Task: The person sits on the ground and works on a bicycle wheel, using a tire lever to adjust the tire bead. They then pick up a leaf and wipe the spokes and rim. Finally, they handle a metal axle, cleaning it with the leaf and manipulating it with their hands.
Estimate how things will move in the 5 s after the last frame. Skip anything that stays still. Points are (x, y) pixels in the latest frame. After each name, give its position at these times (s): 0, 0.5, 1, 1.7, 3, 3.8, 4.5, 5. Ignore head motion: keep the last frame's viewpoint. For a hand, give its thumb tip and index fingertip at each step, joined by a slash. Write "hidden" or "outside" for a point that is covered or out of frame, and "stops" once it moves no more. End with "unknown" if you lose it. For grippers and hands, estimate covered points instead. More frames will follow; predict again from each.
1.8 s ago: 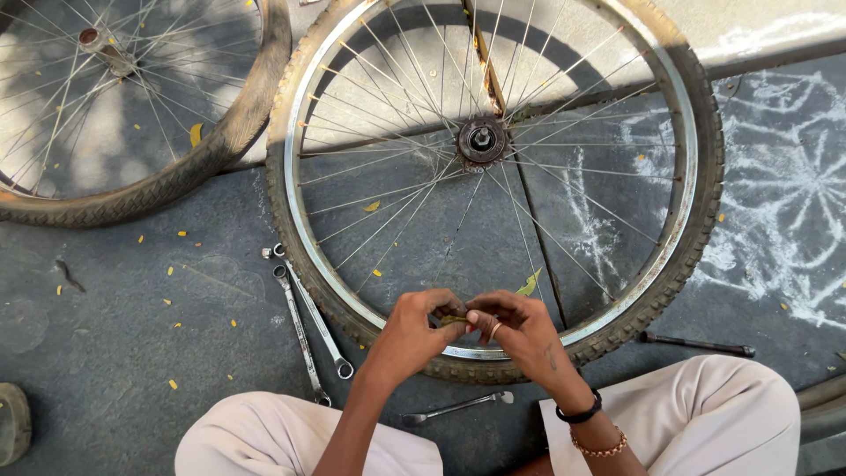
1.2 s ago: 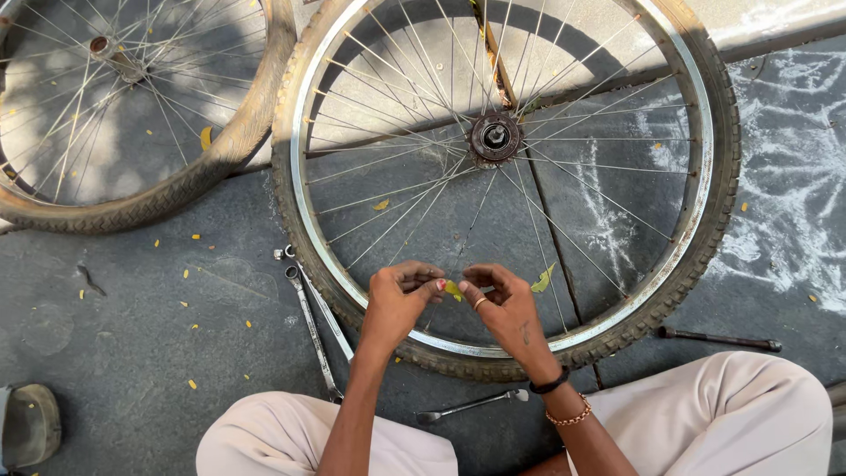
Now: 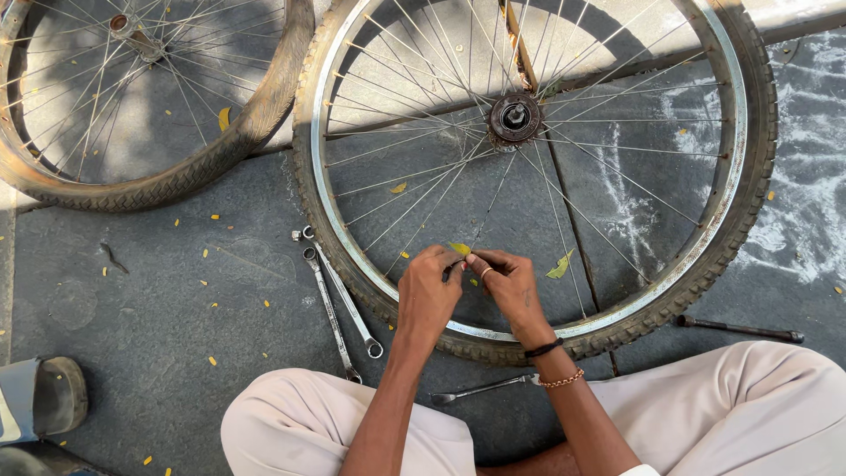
small yellow-green leaf: (459, 247) (461, 252) (473, 266) (467, 257) hidden (468, 257) (465, 255) (456, 267)
left hand: (461, 262)/(462, 254) (458, 256)/(458, 243) (467, 275)/(471, 254) (467, 269)/(458, 262) (467, 266)/(459, 268) (464, 266)/(461, 262) (459, 264)/(459, 262) (456, 274)/(455, 275)

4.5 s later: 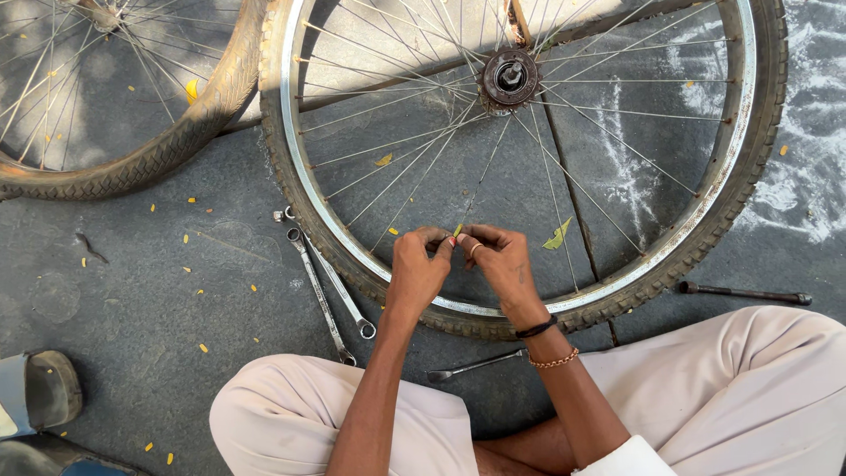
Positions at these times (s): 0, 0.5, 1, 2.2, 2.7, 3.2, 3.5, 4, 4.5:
small yellow-green leaf: (457, 230) (449, 243) (469, 195) (500, 138) (500, 138) (500, 136) (440, 176) (807, 129) outside
left hand: (451, 239)/(451, 237) (448, 250)/(447, 251) (449, 256)/(448, 255) (448, 256)/(446, 254) (450, 256)/(447, 254) (450, 254)/(445, 255) (452, 254)/(447, 253) (453, 251)/(446, 253) (449, 248)/(442, 255)
right hand: (464, 239)/(457, 233) (454, 235)/(448, 239) (478, 190)/(472, 195) (508, 192)/(505, 182) (518, 151)/(501, 151) (509, 144)/(505, 151) (461, 184)/(459, 187) outside/(840, 152) (604, 236)/(600, 222)

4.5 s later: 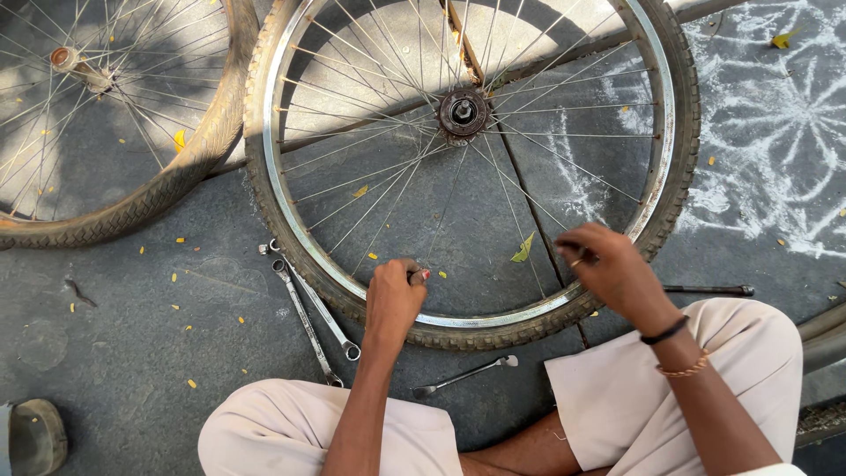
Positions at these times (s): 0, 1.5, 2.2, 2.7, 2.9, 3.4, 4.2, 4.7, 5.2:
pointed green leaf: (524, 249) (529, 241) (440, 268) (422, 262) (419, 264) (410, 259) (439, 192) (459, 140) (459, 140)
left hand: (424, 272)/(419, 279) (419, 254)/(418, 251) (442, 268)/(439, 269) (424, 259)/(419, 262) (424, 259)/(419, 262) (418, 257)/(414, 257) (417, 259)/(413, 261) (416, 261)/(413, 262) (425, 260)/(421, 260)
right hand: (563, 252)/(558, 240) (530, 252)/(538, 247) (446, 278)/(452, 277) (451, 272)/(458, 265) (436, 277)/(440, 269) (435, 268)/(428, 268) (463, 200)/(461, 203) (489, 167)/(482, 174) (529, 264)/(496, 253)

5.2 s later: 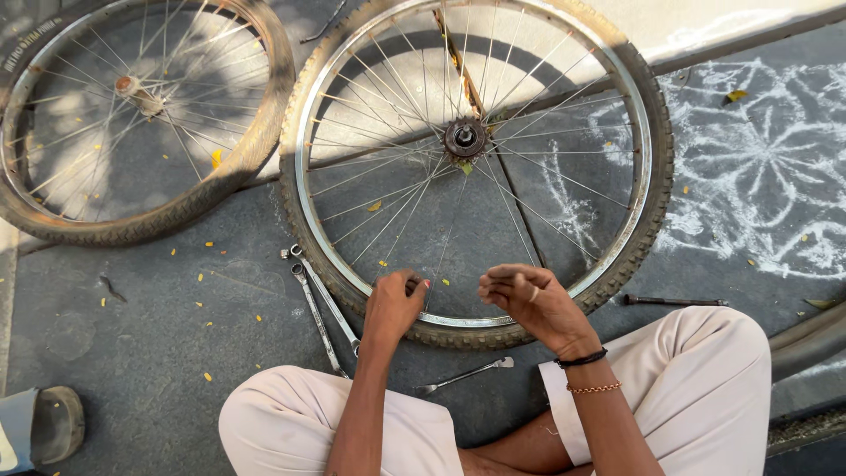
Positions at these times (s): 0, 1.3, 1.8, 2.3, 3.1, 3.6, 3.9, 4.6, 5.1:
pointed green leaf: (465, 167) (466, 197) (436, 258) stops
dark metal axle: (675, 301) (675, 301) (675, 301) (691, 289) (688, 187) (518, 263) (508, 268) (460, 279) (460, 280)
left hand: (426, 284)/(422, 284) (442, 298)/(422, 304) (433, 274)/(419, 288) (406, 259)/(397, 271) (451, 270)/(444, 262) (452, 283)/(459, 261) (448, 279)/(445, 260) (405, 269)/(407, 254) (401, 270)/(401, 255)
right hand: (519, 282)/(490, 275) (478, 201)/(475, 198) (640, 231)/(644, 227) (633, 267)/(633, 264) (674, 198)/(695, 186) (570, 253)/(569, 240) (557, 260)/(556, 251) (517, 275)/(509, 259) (514, 271)/(500, 293)

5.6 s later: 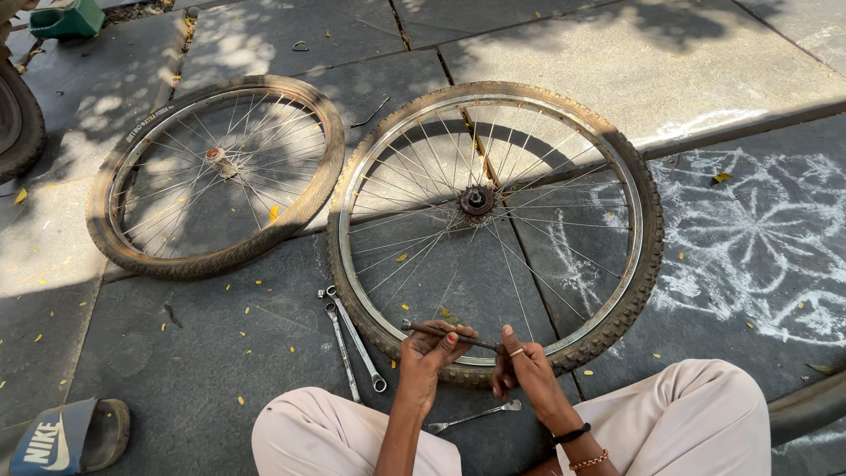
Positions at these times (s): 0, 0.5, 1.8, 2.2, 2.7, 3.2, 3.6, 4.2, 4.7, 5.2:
dark metal axle: (459, 337) (457, 346) (443, 325) (441, 312) (442, 315) stops
left hand: (455, 334)/(455, 327) (456, 341)/(454, 336) (444, 324)/(446, 320) (442, 315)/(444, 311) (445, 316)/(445, 313) (447, 319)/(449, 316) stops
right hand: (506, 330)/(498, 367) (486, 370)/(497, 314) (491, 338)/(499, 303) (500, 313)/(498, 304) (492, 334)/(496, 309) (487, 336)/(490, 309) (532, 308)/(516, 325) (485, 344)/(489, 312) (511, 330)/(507, 324) (482, 341)/(485, 309)

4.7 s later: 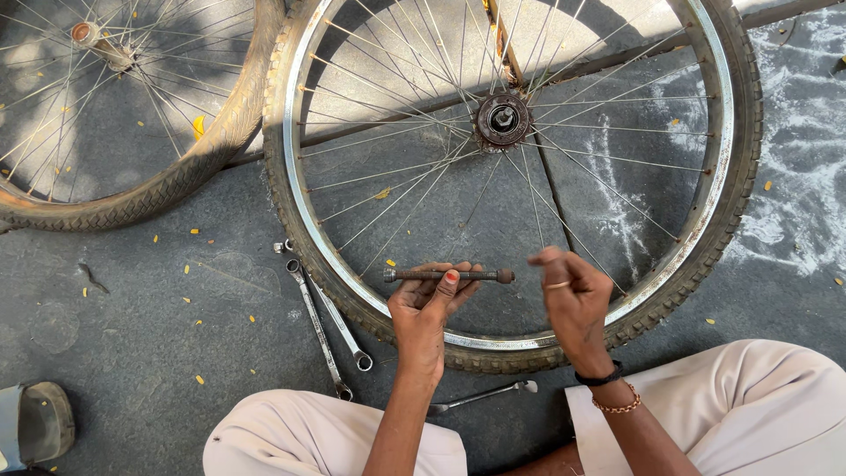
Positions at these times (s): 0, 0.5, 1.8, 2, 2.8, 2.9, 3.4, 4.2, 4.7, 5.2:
dark metal axle: (449, 275) (451, 277) (451, 277) (452, 278) (455, 281) (455, 281) (457, 281) (458, 281) (458, 283) (483, 288)
left hand: (455, 274)/(454, 267) (455, 276)/(456, 269) (458, 276)/(460, 272) (459, 277)/(461, 272) (462, 280)/(461, 273) (463, 279)/(463, 274) (463, 278)/(464, 276) (463, 278)/(465, 275) (465, 274)/(469, 270) (474, 302)/(479, 284)
right hand: (540, 271)/(535, 260) (502, 296)/(509, 254) (535, 267)/(524, 266) (497, 299)/(504, 260) (502, 298)/(508, 262) (503, 299)/(511, 259) (574, 253)/(532, 271) (529, 263)/(512, 263) (528, 260)/(513, 268) (511, 301)/(505, 273)

